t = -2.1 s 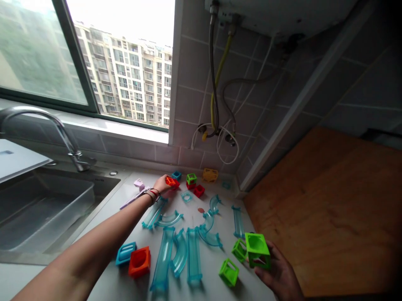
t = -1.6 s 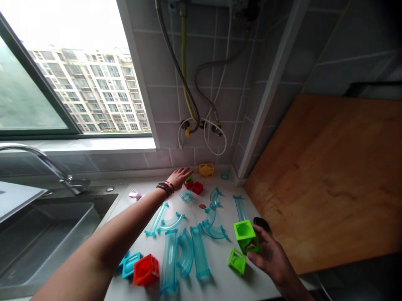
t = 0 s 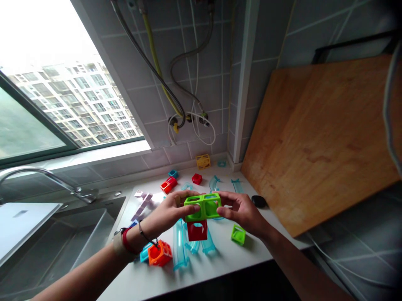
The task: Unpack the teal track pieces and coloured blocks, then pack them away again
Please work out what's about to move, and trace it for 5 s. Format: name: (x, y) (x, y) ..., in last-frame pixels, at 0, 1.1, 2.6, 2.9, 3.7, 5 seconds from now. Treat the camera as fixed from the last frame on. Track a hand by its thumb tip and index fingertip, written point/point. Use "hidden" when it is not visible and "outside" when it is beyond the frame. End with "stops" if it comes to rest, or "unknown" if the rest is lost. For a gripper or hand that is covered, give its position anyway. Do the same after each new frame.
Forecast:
green cube block: (212, 206) (181, 222) (190, 237) (189, 237) (193, 241) (168, 247)
green cube block: (195, 208) (177, 247) (186, 263) (186, 265) (192, 270) (180, 265)
green cube block: (238, 235) (239, 234) (219, 226) (211, 236) (215, 239) (185, 234)
red cube block: (197, 229) (198, 246) (208, 264) (210, 269) (214, 275) (245, 231)
left hand: (201, 209)/(203, 198) (176, 234)/(182, 226) (185, 243)/(194, 235) (186, 245)/(199, 241) (192, 247)/(200, 240) (183, 249)/(183, 235)
right hand: (217, 211)/(210, 195) (242, 244)/(237, 226) (220, 247)/(220, 218) (219, 250)/(204, 227) (227, 273)/(207, 227) (240, 239)/(240, 225)

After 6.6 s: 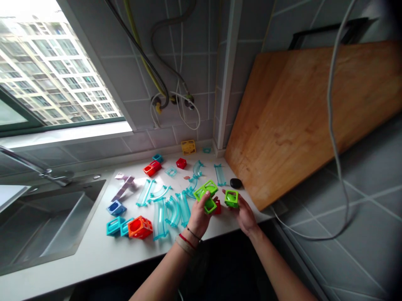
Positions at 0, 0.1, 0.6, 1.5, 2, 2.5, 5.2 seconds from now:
green cube block: (201, 194) (201, 194) (195, 203) (184, 220) (167, 224) (166, 229) hidden
green cube block: (209, 206) (210, 205) (200, 221) (182, 245) (166, 257) (164, 264) hidden
green cube block: (210, 188) (211, 188) (209, 198) (204, 213) (189, 213) (186, 219) hidden
green cube block: (231, 199) (231, 200) (212, 219) (157, 291) outside outside hidden
orange cube block: (150, 171) (150, 171) (150, 171) (150, 171) (150, 171) (150, 171) (145, 164)
left hand: (210, 192)/(211, 191) (211, 192)/(213, 190) (204, 205)/(204, 198) (190, 244)/(180, 221) (170, 244)/(166, 224) (173, 248)/(167, 227) (123, 229)/(128, 222)
right hand: (236, 196)/(227, 190) (235, 197)/(227, 189) (221, 203)/(211, 190) (200, 215)/(195, 226) (198, 226)/(188, 227) (183, 250)/(183, 234) (155, 165)/(150, 159)

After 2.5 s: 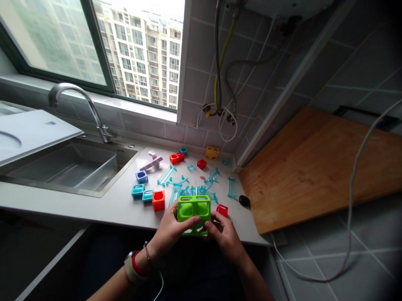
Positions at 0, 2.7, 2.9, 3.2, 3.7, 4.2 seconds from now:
green cube block: (186, 207) hidden hidden (197, 151) stops
green cube block: (202, 207) hidden hidden (203, 151) stops
red cube block: (180, 157) (186, 151) (186, 154) (187, 155) (192, 151) (198, 151)
orange cube block: (174, 159) (179, 152) (182, 150) stops
left hand: (199, 218)/(194, 204) (162, 191)/(165, 187) (178, 162)/(172, 149) (188, 147)/(187, 147) (181, 142)/(186, 149) (184, 149)/(182, 148)
right hand: (206, 224)/(202, 215) (185, 155)/(182, 149) (187, 156)/(186, 149) (187, 156)/(188, 151) (197, 145)/(192, 150) (200, 146)/(199, 149)

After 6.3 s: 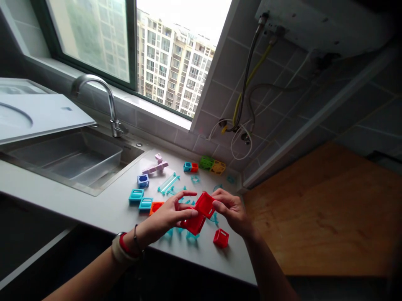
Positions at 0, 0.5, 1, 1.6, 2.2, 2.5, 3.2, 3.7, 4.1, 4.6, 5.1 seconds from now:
red cube block: (221, 238) (221, 238) (221, 238) (231, 249) (220, 257) (222, 254) (218, 261) (207, 256) (188, 168) (196, 145) (201, 151)
red cube block: (194, 222) (187, 241) (178, 265) (187, 261) (183, 258) (182, 259) (175, 291) (170, 300) (172, 182) (191, 157) (195, 161)
red cube block: (205, 205) (198, 221) (189, 245) (205, 257) (203, 257) (204, 256) (198, 274) (190, 276) (181, 176) (194, 152) (198, 156)
left hand: (199, 215)/(197, 196) (197, 232)/(194, 208) (186, 261)/(187, 235) (199, 274)/(201, 245) (190, 272)/(201, 244) (197, 275)/(199, 245) (195, 276)/(203, 257) (185, 284)/(199, 274) (178, 187)/(175, 173) (196, 149)/(196, 149) (199, 157)/(198, 155)
right hand: (212, 205)/(207, 209) (208, 222)/(199, 214) (221, 248)/(222, 229) (236, 263)/(231, 238) (216, 274)/(217, 243) (220, 278)/(214, 242) (217, 294)/(208, 256) (210, 298)/(197, 256) (221, 225)/(218, 219) (223, 233)/(220, 235) (223, 233)/(221, 234)

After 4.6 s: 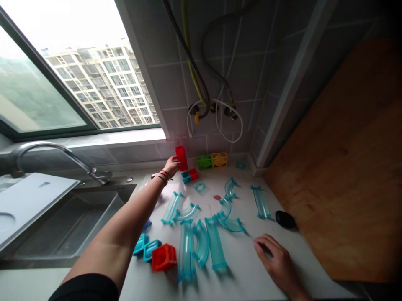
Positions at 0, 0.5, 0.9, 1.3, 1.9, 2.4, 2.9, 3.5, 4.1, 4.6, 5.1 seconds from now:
red cube block: (180, 151) (192, 153) stops
red cube block: (183, 166) (193, 165) stops
red cube block: (182, 160) (192, 160) stops
orange cube block: (193, 175) (193, 175) (193, 175) (190, 173) (249, 280) (303, 277) (258, 254) (203, 267) (174, 275) (185, 272) (187, 265)
orange double cube block: (164, 258) (164, 258) (164, 258) (164, 258) (164, 258) (164, 258) (164, 258) (168, 265) (157, 277) (161, 282) (165, 276)
teal cube block: (186, 177) (186, 177) (186, 177) (183, 176) (229, 286) (264, 245) (260, 249) (254, 254) stops
left hand: (184, 155)/(184, 155) (193, 160)/(192, 158) (190, 165)/(189, 164) (192, 172)/(191, 169) outside/(249, 271) (275, 272)/(280, 255) (160, 288)/(143, 258) (164, 279)/(162, 254) (160, 285)/(158, 261) (170, 291)/(161, 262) (171, 286)/(166, 261)
right hand: (256, 245)/(253, 247) (256, 244)/(254, 246) (255, 244)/(253, 246) (256, 244)/(253, 244) (247, 300)/(240, 263) (324, 284)/(302, 254) (267, 253)/(255, 248) (204, 290)/(206, 253) (172, 300)/(173, 262) (175, 300)/(162, 266) (175, 293)/(164, 266)

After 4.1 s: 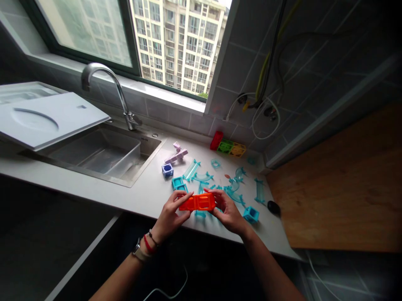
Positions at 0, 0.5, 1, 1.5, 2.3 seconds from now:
orange cube block: (206, 202) (208, 206) (207, 204) (238, 214) (257, 219)
orange double cube block: (187, 203) (190, 207) (190, 206) (217, 210) (242, 204)
left hand: (189, 208)/(194, 192) (195, 213)/(194, 194) (192, 214)/(191, 198) (216, 215)/(220, 205) (242, 203)/(243, 200)
right hand: (209, 212)/(210, 195) (202, 217)/(199, 195) (200, 214)/(198, 196) (224, 221)/(232, 204) (248, 217)/(258, 207)

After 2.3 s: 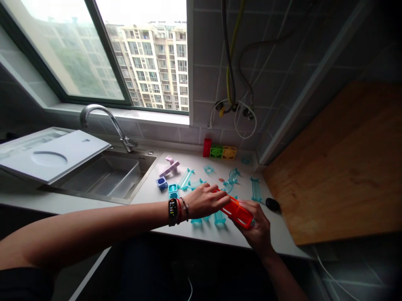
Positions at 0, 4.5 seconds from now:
orange cube block: (244, 217) (202, 140)
orange double cube block: (227, 205) (201, 148)
left hand: (223, 203)/(225, 200) (204, 143)/(201, 142)
right hand: (234, 216)/(239, 205) (210, 143)/(211, 139)

